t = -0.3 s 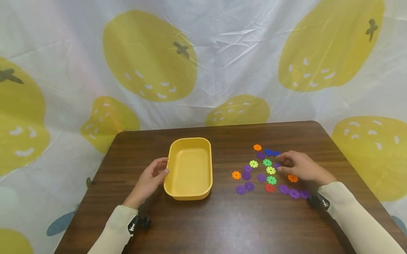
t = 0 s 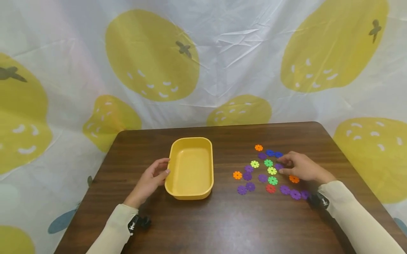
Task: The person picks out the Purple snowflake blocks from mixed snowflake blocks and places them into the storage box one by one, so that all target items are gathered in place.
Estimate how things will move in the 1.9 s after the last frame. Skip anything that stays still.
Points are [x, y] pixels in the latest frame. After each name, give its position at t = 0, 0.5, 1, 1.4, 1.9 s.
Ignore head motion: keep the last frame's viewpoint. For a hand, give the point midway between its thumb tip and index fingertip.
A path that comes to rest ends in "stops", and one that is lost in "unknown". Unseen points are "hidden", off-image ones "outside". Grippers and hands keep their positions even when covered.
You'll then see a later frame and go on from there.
purple snowflake block: [279, 167] [280, 167] [278, 164] [274, 158] [258, 154]
right hand: [276, 165] [277, 166] [276, 162] [270, 157] [257, 153]

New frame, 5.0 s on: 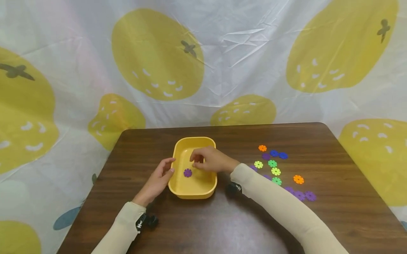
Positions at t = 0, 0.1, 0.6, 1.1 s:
right hand: [196, 162] [196, 161] [202, 161] [218, 167]

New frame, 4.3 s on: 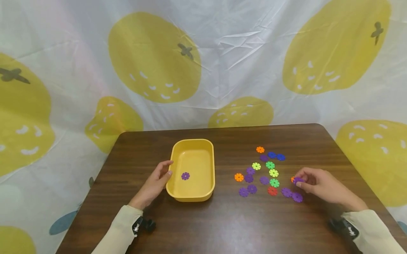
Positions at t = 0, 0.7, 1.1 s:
purple snowflake block: [298, 181] [269, 161] [256, 159]
right hand: [292, 180] [267, 161] [253, 158]

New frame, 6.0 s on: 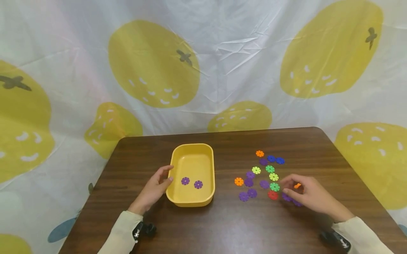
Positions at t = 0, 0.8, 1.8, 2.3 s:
purple snowflake block: [298, 203] [297, 201] [291, 192] [275, 180]
right hand: [279, 185] [290, 198] [286, 191] [271, 178]

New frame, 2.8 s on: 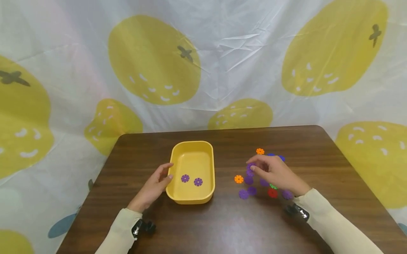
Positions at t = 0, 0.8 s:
purple snowflake block: [251, 168] [215, 163]
right hand: [249, 165] [215, 161]

